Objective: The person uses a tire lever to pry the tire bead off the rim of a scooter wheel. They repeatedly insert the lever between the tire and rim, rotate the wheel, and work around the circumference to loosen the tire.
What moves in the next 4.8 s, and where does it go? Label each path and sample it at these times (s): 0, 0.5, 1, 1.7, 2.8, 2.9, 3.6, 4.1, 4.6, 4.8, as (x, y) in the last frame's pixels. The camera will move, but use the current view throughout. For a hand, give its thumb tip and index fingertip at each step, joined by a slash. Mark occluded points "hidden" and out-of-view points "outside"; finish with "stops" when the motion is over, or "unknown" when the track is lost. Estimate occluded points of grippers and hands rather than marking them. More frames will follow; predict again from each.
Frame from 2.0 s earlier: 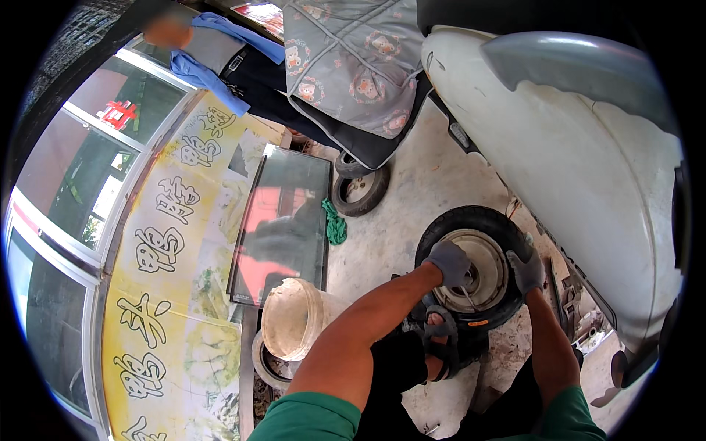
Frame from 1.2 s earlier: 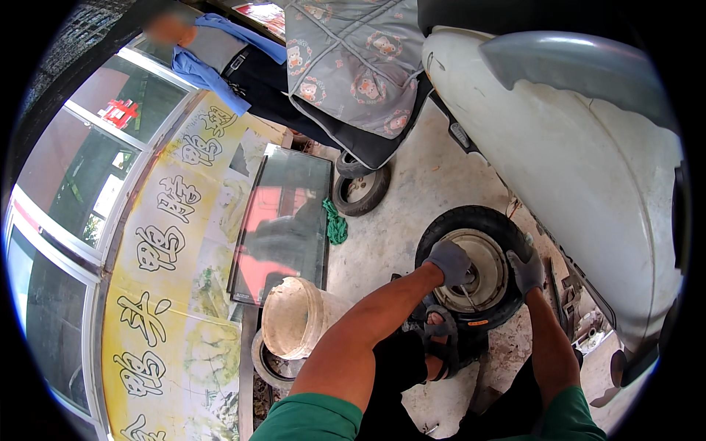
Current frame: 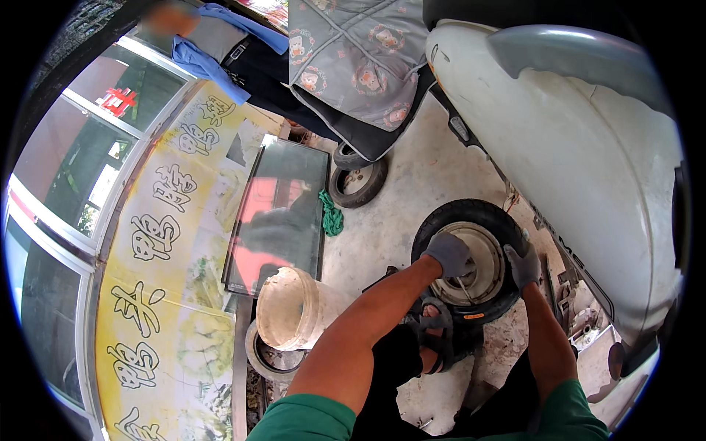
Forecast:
red-handled tire lever: (459, 281) (455, 276) (450, 268) stops
left hand: (472, 266)/(458, 259) (469, 286)/(458, 274) (208, 290)/(287, 318) (438, 344)/(425, 330) (450, 353)/(443, 331) (449, 356)/(443, 332) (451, 361)/(444, 339) (190, 319)/(274, 353) (444, 370)/(438, 346) (446, 372)/(442, 348)

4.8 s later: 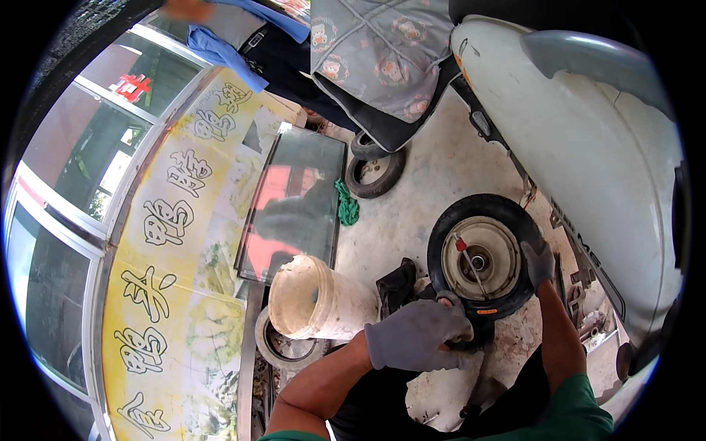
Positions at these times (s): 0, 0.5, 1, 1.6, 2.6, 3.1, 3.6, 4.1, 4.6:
left hand: (464, 363)/(461, 339) (466, 366)/(465, 338) (467, 368)/(465, 339) (468, 363)/(465, 340) (473, 349)/(467, 326) (479, 352)/(475, 326) (475, 348)/(474, 323) (472, 342)/(471, 323) (476, 213)/(463, 206)

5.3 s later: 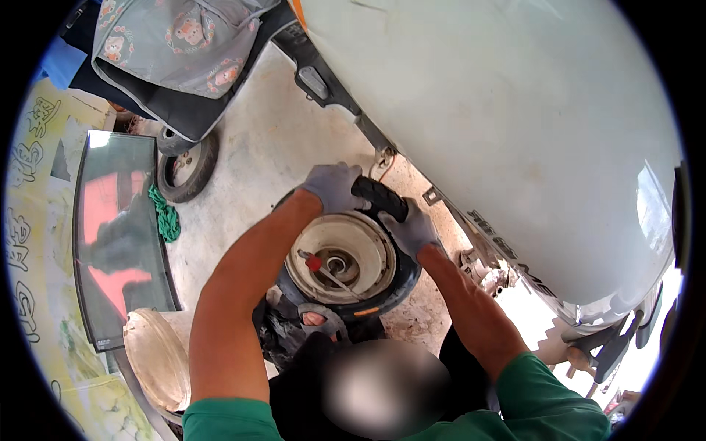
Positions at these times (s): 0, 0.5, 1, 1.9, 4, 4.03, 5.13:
left hand: (364, 208)/(354, 178) (315, 201)/(307, 183) (309, 203)/(292, 196) (272, 210)/(277, 200) (317, 201)/(330, 214) stops
right hand: (381, 219)/(401, 203) (386, 215)/(401, 201) (385, 215)/(403, 201) (402, 246)/(409, 235) (403, 246)/(409, 238) (403, 246)/(409, 237) (396, 244)/(407, 237)

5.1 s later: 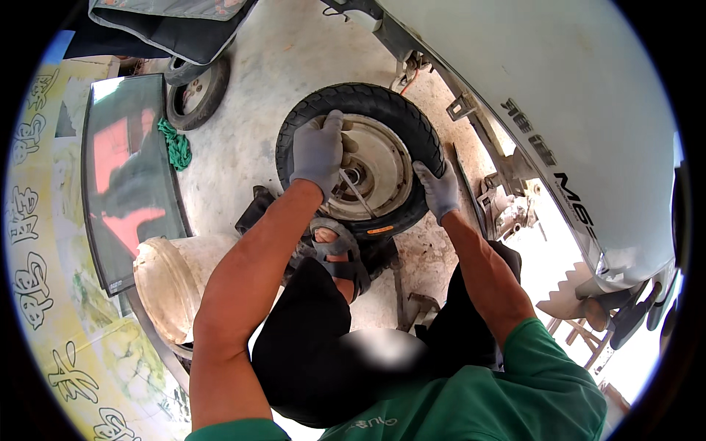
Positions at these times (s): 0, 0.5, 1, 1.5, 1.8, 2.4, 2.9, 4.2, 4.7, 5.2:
red-handled tire lever: (343, 175) (340, 170) (340, 172) (342, 176) (341, 178) (350, 195) (340, 190) (346, 197) (343, 190) (338, 182)
left hand: (335, 111)/(348, 126) (331, 105)/(345, 121) (327, 106)/(340, 121) (329, 111)/(341, 126) (327, 114)/(339, 127) (346, 138)/(355, 150) (368, 226)/(361, 217) (342, 186)/(329, 176) (340, 184)/(326, 170) (331, 183)/(325, 166)

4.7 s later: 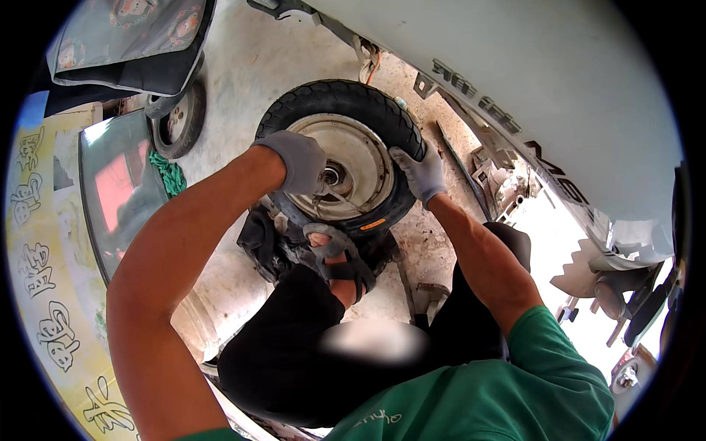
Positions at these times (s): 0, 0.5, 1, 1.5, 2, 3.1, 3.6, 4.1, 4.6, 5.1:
red-handled tire lever: (329, 191) (321, 183) (323, 188) (326, 186) (326, 194) (311, 180) (312, 179) (317, 179) stops
left hand: (319, 188)/(304, 176) (310, 188)/(303, 171) (314, 189)/(305, 176) (314, 187)/(302, 170) (316, 190)/(303, 173) (329, 161)/(302, 152) (334, 153)/(307, 145) (335, 148)/(311, 140) (334, 144)/(313, 138) (335, 142)/(314, 132)
right hand: (391, 152)/(410, 146) (396, 151)/(407, 145) (392, 150)/(413, 145) (391, 147)/(409, 144) (390, 148)/(409, 145) (377, 161)/(384, 142) (378, 161)/(380, 145) (386, 161)/(405, 136) stops

